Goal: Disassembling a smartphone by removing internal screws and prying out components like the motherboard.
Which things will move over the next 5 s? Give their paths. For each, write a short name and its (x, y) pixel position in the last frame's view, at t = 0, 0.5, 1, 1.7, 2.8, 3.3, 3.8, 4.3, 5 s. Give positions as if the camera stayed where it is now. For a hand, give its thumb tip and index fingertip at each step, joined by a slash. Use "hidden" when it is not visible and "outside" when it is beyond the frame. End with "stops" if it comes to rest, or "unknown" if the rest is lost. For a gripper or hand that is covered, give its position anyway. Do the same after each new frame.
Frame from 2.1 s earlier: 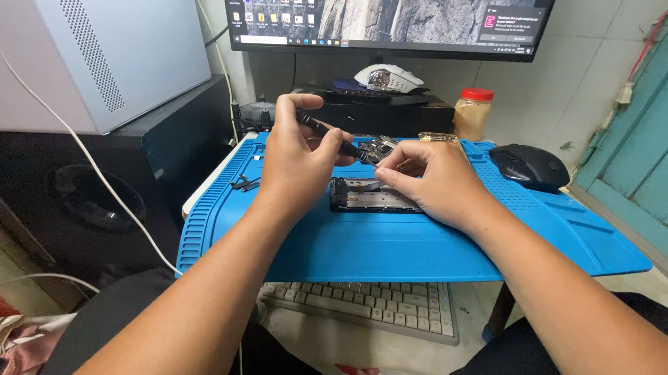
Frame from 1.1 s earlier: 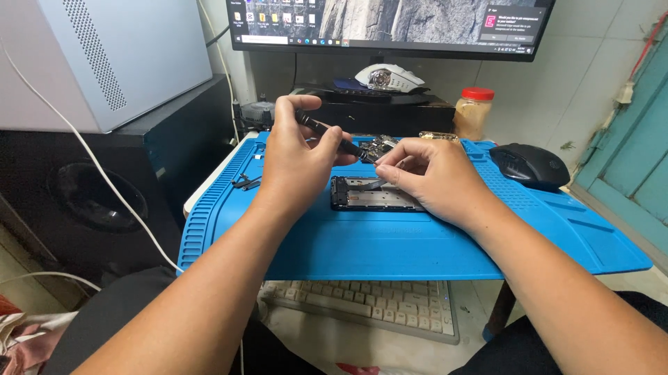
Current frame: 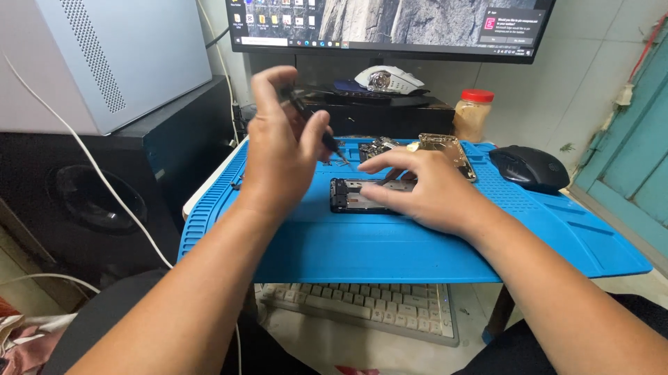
black precision screwdriver: (313, 125) (316, 134) (326, 139) (330, 139) (342, 142) stops
left hand: (325, 116)/(299, 81) (331, 128)/(312, 88) (339, 135)/(326, 93) (345, 133)/(330, 94) (338, 118)/(351, 87) (344, 121)/(354, 88) (351, 124)/(356, 95) stops
right hand: (363, 190)/(357, 173) (359, 210)/(348, 192) stops

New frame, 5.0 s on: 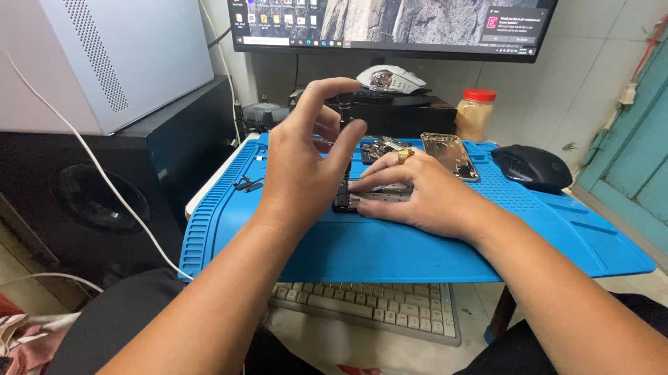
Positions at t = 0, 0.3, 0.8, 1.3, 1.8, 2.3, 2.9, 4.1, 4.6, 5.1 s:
black precision screwdriver: (345, 143) (345, 143) (345, 143) (344, 142) (348, 142) (348, 141) (329, 141) (342, 142) stops
left hand: (355, 123)/(358, 91) (358, 124)/(360, 92) (354, 125)/(355, 92) (352, 123)/(357, 89) (347, 116)/(362, 87) (348, 119)/(364, 87) (341, 129)/(331, 92) (348, 120)/(352, 90) (336, 122)/(351, 89) (350, 126)/(354, 93)

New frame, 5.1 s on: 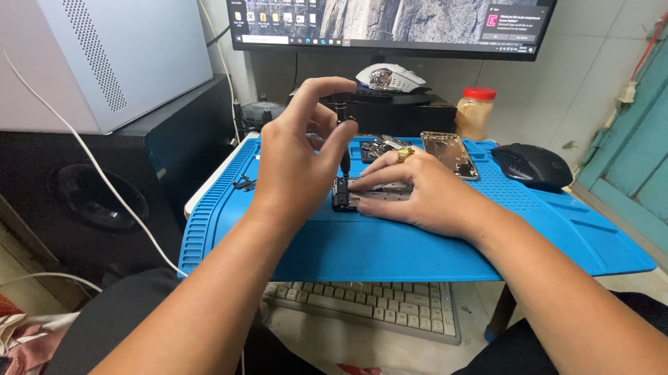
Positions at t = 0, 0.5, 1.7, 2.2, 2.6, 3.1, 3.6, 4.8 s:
black precision screwdriver: (343, 142) (344, 141) (331, 133) (284, 132) (281, 134) (333, 133) (339, 139) (319, 132)
left hand: (350, 125)/(355, 91) (356, 124)/(355, 92) (334, 118)/(327, 72) (289, 126)/(288, 116) (283, 128)/(280, 108) (324, 122)/(319, 97) (334, 127)/(328, 101) (321, 108)/(310, 82)
right hand: (359, 209)/(350, 191) (360, 209)/(349, 191) (361, 207)/(350, 191) (361, 208)/(351, 190) (359, 206)/(356, 186) (376, 175)/(374, 162) (381, 173)/(377, 169) (362, 206)/(358, 190)

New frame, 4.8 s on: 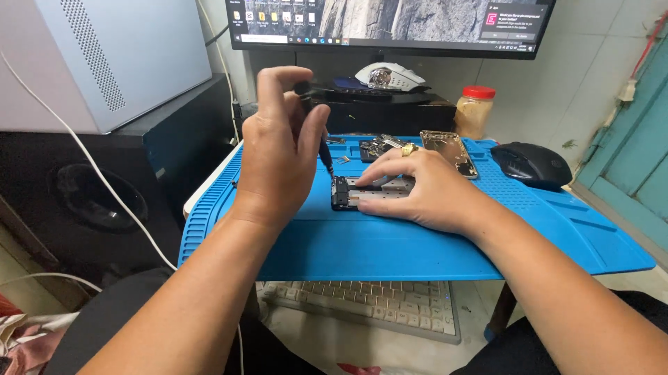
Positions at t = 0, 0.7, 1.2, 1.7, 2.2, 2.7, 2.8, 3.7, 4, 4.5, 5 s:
black precision screwdriver: (317, 131) (331, 135) (339, 138) (336, 136) (339, 137) (328, 136) (324, 128) (294, 126) (286, 123) (316, 131) (328, 133)
left hand: (320, 107)/(309, 82) (349, 121)/(337, 92) (340, 117)/(351, 87) (346, 117)/(345, 91) (334, 113)/(355, 84) (340, 125)/(338, 80) (333, 116)/(328, 71) (293, 99)/(280, 63) (286, 98)/(270, 62) (322, 114)/(314, 73) (331, 121)/(339, 75)
right hand: (361, 206)/(357, 189) (360, 207)/(355, 189) (360, 206)/(356, 189) (359, 206)/(355, 187) (359, 206)/(356, 188) (360, 205)/(356, 189) (360, 205)/(355, 189) (364, 209)/(360, 174) (362, 213)/(368, 171) (361, 211)/(370, 179) (362, 208)/(372, 182)

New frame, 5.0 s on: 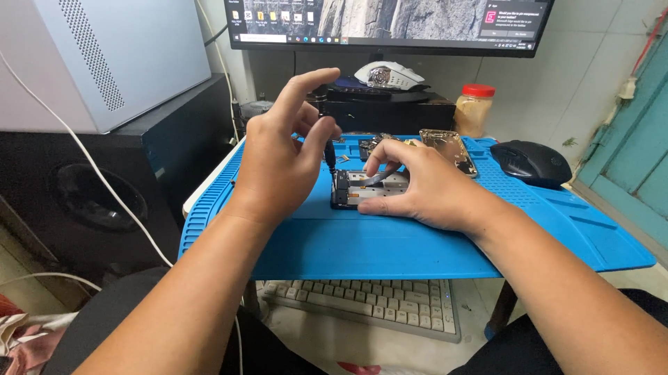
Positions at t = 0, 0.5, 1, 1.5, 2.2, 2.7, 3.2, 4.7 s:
black precision screwdriver: (326, 131) (327, 135) (328, 135) (328, 135) (328, 135) (330, 136) (328, 136) (238, 89)
left hand: (328, 120)/(336, 73) (336, 114)/(338, 85) (334, 110)/(340, 81) (326, 113)/(341, 80) (322, 113)/(343, 80) (333, 117)/(344, 83) (342, 118)/(343, 86) (245, 87)/(229, 52)

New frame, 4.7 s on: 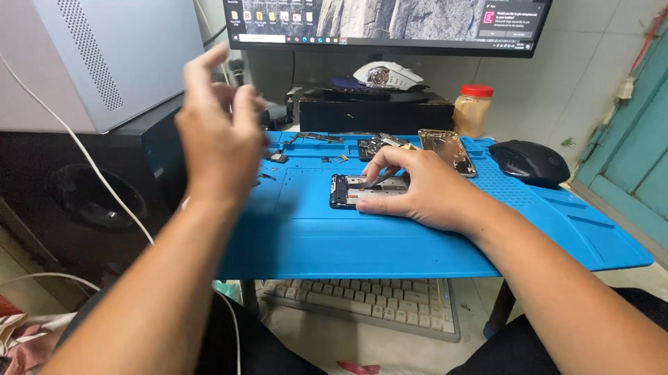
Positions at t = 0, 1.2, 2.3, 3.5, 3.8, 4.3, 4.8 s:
black precision screwdriver: (238, 89) (337, 170) (336, 138) (341, 184) (331, 165) (319, 140) (313, 134)
black and silver smartphone frame: (390, 191) (393, 195) (401, 164) (418, 212) (416, 214) (412, 207) (412, 207)
left hand: (245, 87)/(229, 52) (376, 215)/(353, 152) (396, 164)/(350, 157) (361, 190)/(362, 178) (353, 163)/(355, 159) (333, 122)/(343, 123) (322, 117)/(339, 120)
right hand: (360, 205)/(373, 188) (480, 151)/(454, 160) (426, 153)/(443, 128) (391, 149)/(376, 161) (389, 229)/(381, 156) (387, 228)/(376, 162) (386, 227)/(378, 165)

